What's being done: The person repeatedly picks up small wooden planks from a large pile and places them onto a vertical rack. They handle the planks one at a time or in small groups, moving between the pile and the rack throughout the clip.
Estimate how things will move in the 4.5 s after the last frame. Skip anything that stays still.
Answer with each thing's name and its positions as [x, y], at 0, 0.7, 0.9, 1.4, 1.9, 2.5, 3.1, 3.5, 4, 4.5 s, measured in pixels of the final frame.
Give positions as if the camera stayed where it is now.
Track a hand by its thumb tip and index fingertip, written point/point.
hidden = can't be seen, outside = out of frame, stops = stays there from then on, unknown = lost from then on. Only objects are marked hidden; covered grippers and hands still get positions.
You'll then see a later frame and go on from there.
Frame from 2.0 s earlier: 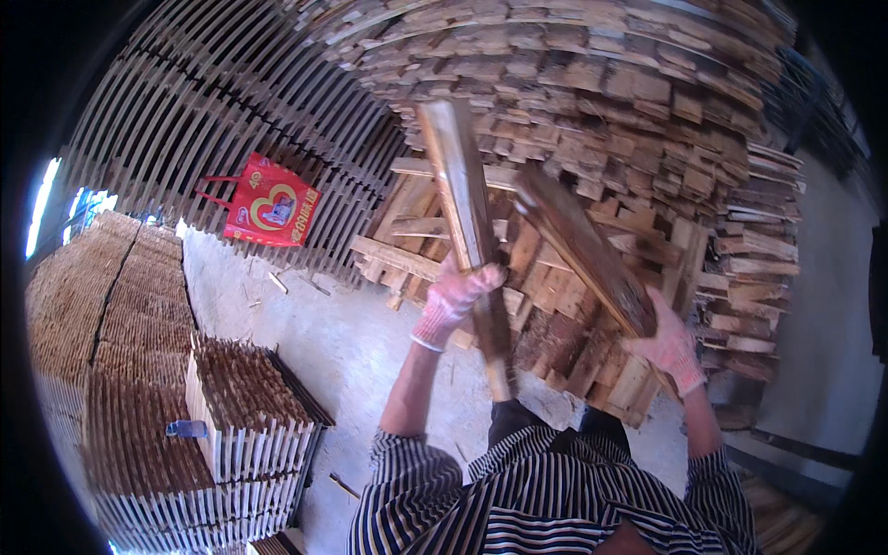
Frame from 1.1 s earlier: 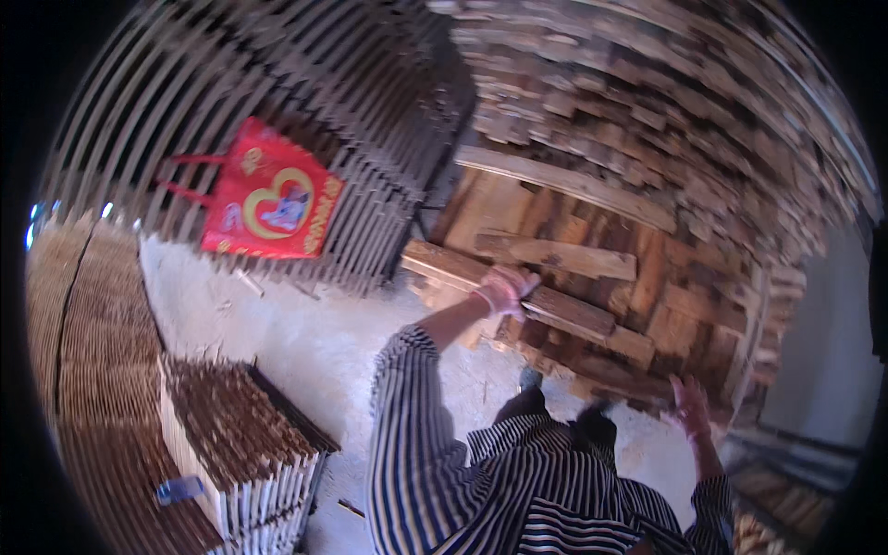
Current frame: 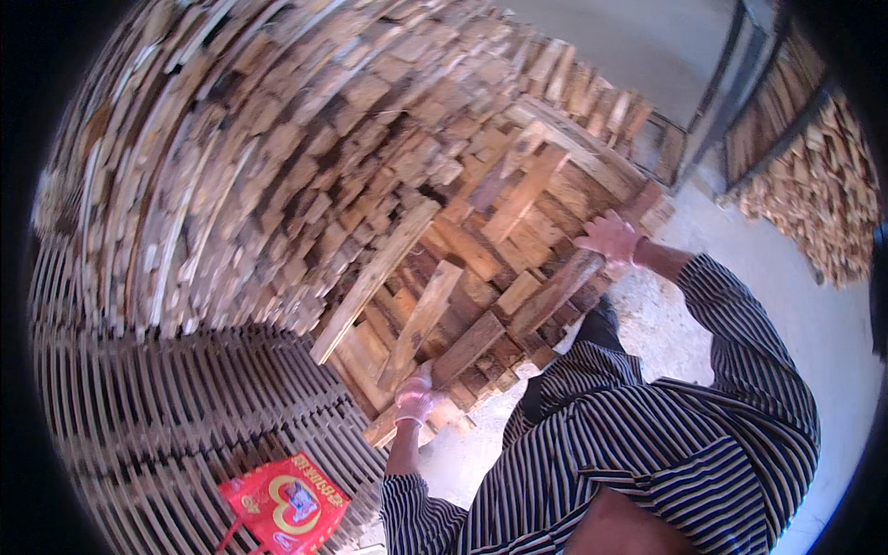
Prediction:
long narrow golden plank: hidden [515, 202] [575, 212] [604, 167] [640, 162] [690, 132] [654, 152] [651, 131] [650, 97] [643, 106]
long tan plank with dark tip: hidden hidden hidden hidden hidden hidden [558, 132] [578, 128] [609, 94] [635, 79]
short orange-brown plank: [524, 193] [524, 193] [524, 193] [544, 220] [549, 239] stops
short plank with pale end: [499, 169] [499, 169] [511, 160] [531, 192] [552, 202] [542, 205] stops
small tan wood slat: hidden hidden hidden hidden hidden hidden [574, 106] [583, 106] [618, 83] [627, 98]
left hand: [448, 393]/[431, 362] [473, 196]/[469, 192] [514, 174]/[483, 163] [538, 207]/[520, 178] [538, 226]/[517, 195] [581, 138]/[554, 129] [550, 155]/[554, 159] [568, 149]/[573, 150] [597, 108]/[587, 121] [659, 100]/[650, 101]
right hand: [608, 270]/[576, 246] [561, 268]/[565, 222] [616, 272]/[617, 233] [647, 214]/[637, 187] [673, 198]/[660, 182] [694, 140]/[686, 151] [655, 156]/[656, 165] [648, 132]/[650, 141] [643, 97]/[650, 104] [634, 105]/[627, 116]

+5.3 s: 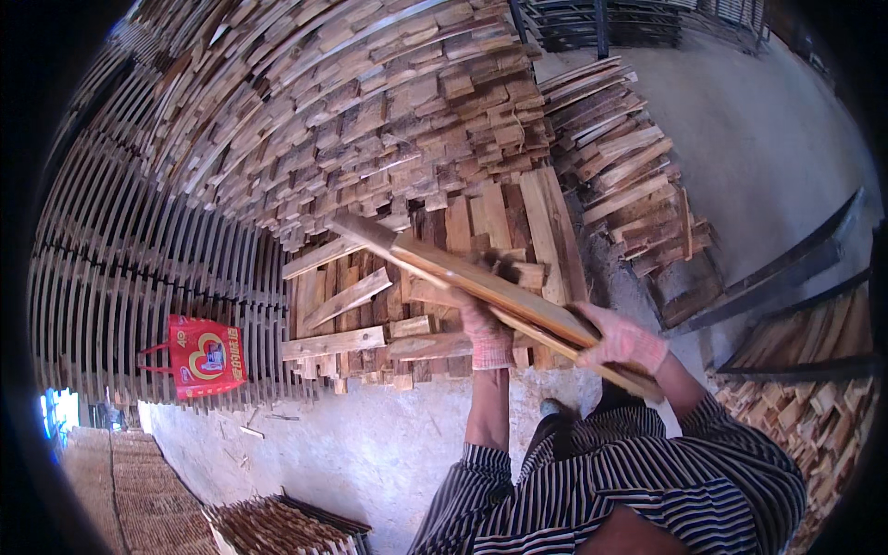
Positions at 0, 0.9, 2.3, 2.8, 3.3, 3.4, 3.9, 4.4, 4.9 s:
long narrow golden plank: [534, 330] [448, 238] [475, 225] hidden hidden hidden hidden hidden hidden
long tan plank with dark tip: [486, 287] [446, 237] [475, 230] [486, 223] stops
short pale plank: [346, 300] [346, 300] [346, 300] [362, 300] [321, 267] [307, 271] [361, 278] [436, 290] [449, 270]
short orange-brown plank: [472, 304] [472, 304] [472, 304] [472, 304] [460, 279] [459, 269] [472, 269] [467, 270] [481, 263]
short plank with pale end: [484, 275] [484, 275] [484, 275] [484, 275] [513, 274] [500, 272] [451, 266] [445, 277] [463, 279]
left hand: [443, 292]/[477, 250] [314, 276]/[335, 261] [332, 263]/[323, 242] [353, 320]/[350, 297] [321, 294]/[317, 273] [313, 297]/[305, 276] [353, 275]/[366, 274] [422, 299]/[426, 275] [356, 347]/[360, 325]
right hand: [580, 365]/[571, 303] [465, 245]/[452, 216] [475, 227]/[469, 206] [479, 316]/[478, 291] [480, 292]/[461, 261] [487, 280]/[467, 251] [454, 286]/[477, 250] [483, 335]/[506, 290] [556, 343]/[544, 313]

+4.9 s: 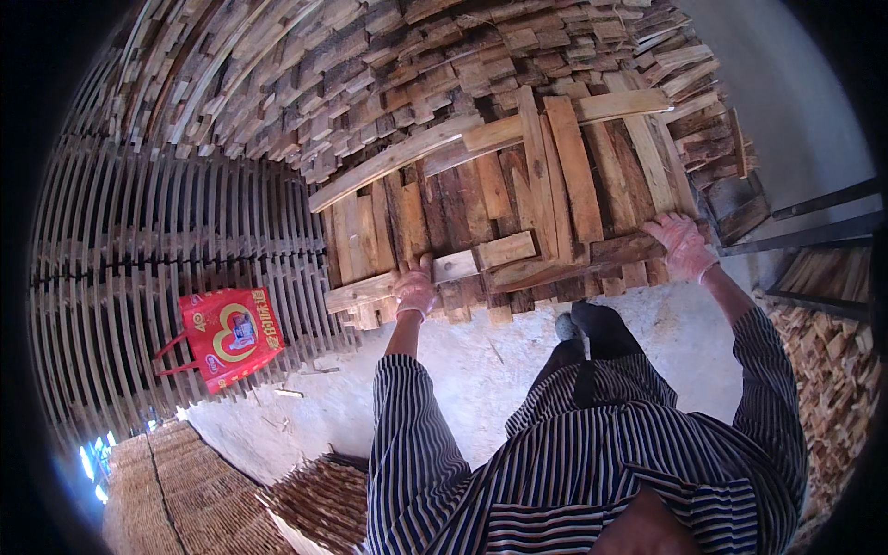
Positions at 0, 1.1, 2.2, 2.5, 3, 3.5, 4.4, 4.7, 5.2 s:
bundle of bark-faced planks: hidden [743, 116] [723, 165] [725, 169] [717, 157] [724, 173] [725, 75] [613, 95] [587, 110]
left hand: [423, 282]/[424, 254] [725, 115]/[715, 101] [722, 179]/[697, 163] [722, 183]/[700, 163] [716, 177]/[691, 163] [717, 193]/[701, 184] [757, 118]/[714, 84] [607, 143]/[598, 128] [588, 187]/[567, 166]
right hand: [663, 258]/[648, 225] [680, 188]/[670, 182] [727, 204]/[713, 200] [728, 200]/[712, 202] [724, 189]/[713, 188] [730, 201]/[719, 203] [737, 147]/[733, 124] [641, 150]/[639, 100] [634, 156]/[650, 128]

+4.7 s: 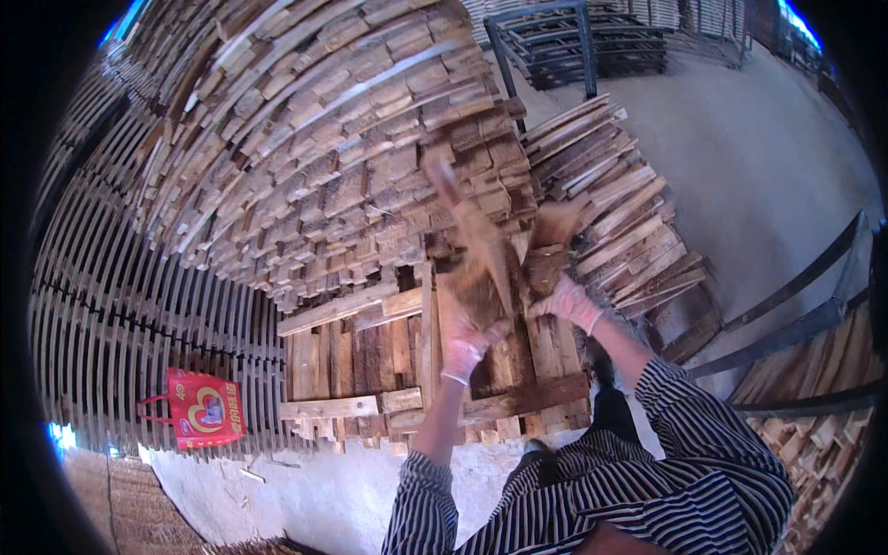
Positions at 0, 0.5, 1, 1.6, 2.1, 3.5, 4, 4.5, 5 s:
bundle of bark-faced planks: [493, 271] [460, 289] [459, 332] [514, 335] stops
bundle of mixed brown planks: [645, 264] [645, 264] [645, 264] [645, 264] [645, 264] [659, 252] [669, 261] [675, 249] [673, 259]
left hand: [483, 316]/[486, 299] [469, 354]/[456, 334] [453, 334]/[403, 316] [460, 351]/[424, 309] [639, 271]/[615, 277] [610, 300]/[601, 311] [640, 326]/[632, 339] [663, 297]/[645, 285] [665, 304]/[648, 296]
right hand: [526, 315]/[536, 262] [497, 332]/[532, 296] [481, 364]/[507, 322] [500, 373]/[520, 333] [636, 331]/[650, 340] [667, 300]/[666, 309] [671, 302]/[668, 311] [676, 303]/[671, 310] [677, 308]/[667, 316]

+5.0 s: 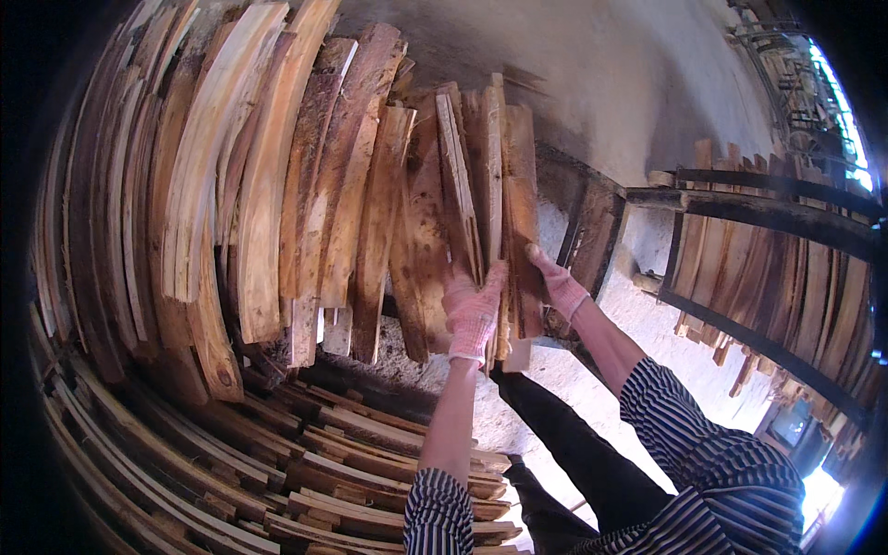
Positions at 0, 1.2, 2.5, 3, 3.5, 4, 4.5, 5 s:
bundle of mixed brown planks: [486, 222] [521, 311] outside outside stops
small bundle of long pale planks: [395, 229] [395, 229] [395, 229] [395, 229] [395, 229] [409, 237] [452, 253] [533, 433]
left hand: [506, 271]/[456, 260] [523, 342]/[481, 322] outside unknown
right hand: [531, 249]/[511, 253] [564, 347]/[541, 340] outside unknown

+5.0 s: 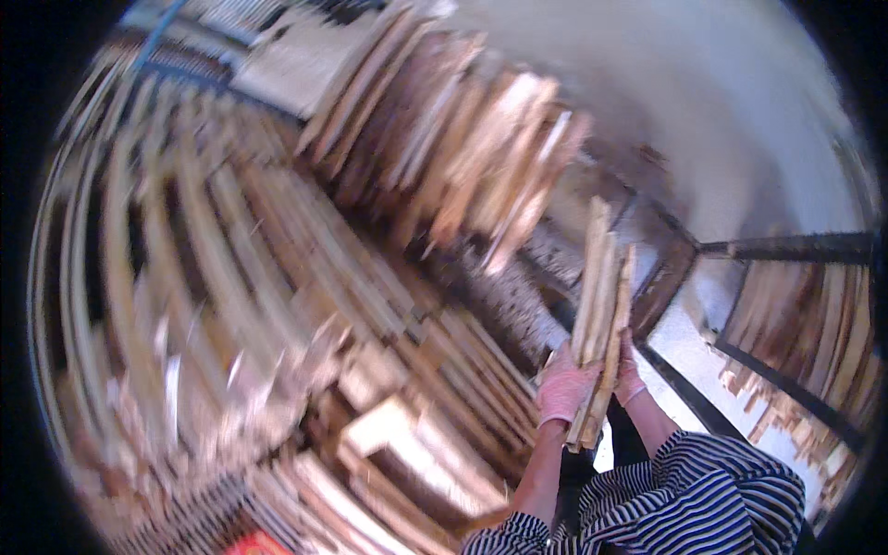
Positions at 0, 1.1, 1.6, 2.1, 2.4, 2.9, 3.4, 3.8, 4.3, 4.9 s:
small bundle of long pale planks: [599, 322] [337, 516] [362, 508] [351, 499] [351, 499] hidden hidden hidden hidden hidden
bundle of light tan planks: [497, 153] [497, 153] [497, 153] [497, 153] [497, 153] [499, 142] [539, 160] [550, 172] [570, 227] [569, 329]
left hand: [602, 361]/[569, 342] outside outside outside [477, 345]/[439, 326] [449, 186]/[420, 203] [512, 217]/[489, 214] [515, 196]/[512, 195] [566, 250]/[539, 247] [563, 391]/[524, 367]
right hand: [627, 330]/[600, 331] [377, 536]/[376, 504] [391, 534]/[376, 499] [417, 539]/[398, 497] [525, 338]/[535, 310] [504, 181]/[536, 168] [546, 177]/[548, 177] [542, 190]/[549, 183] [580, 257]/[575, 256] [593, 383]/[575, 371]

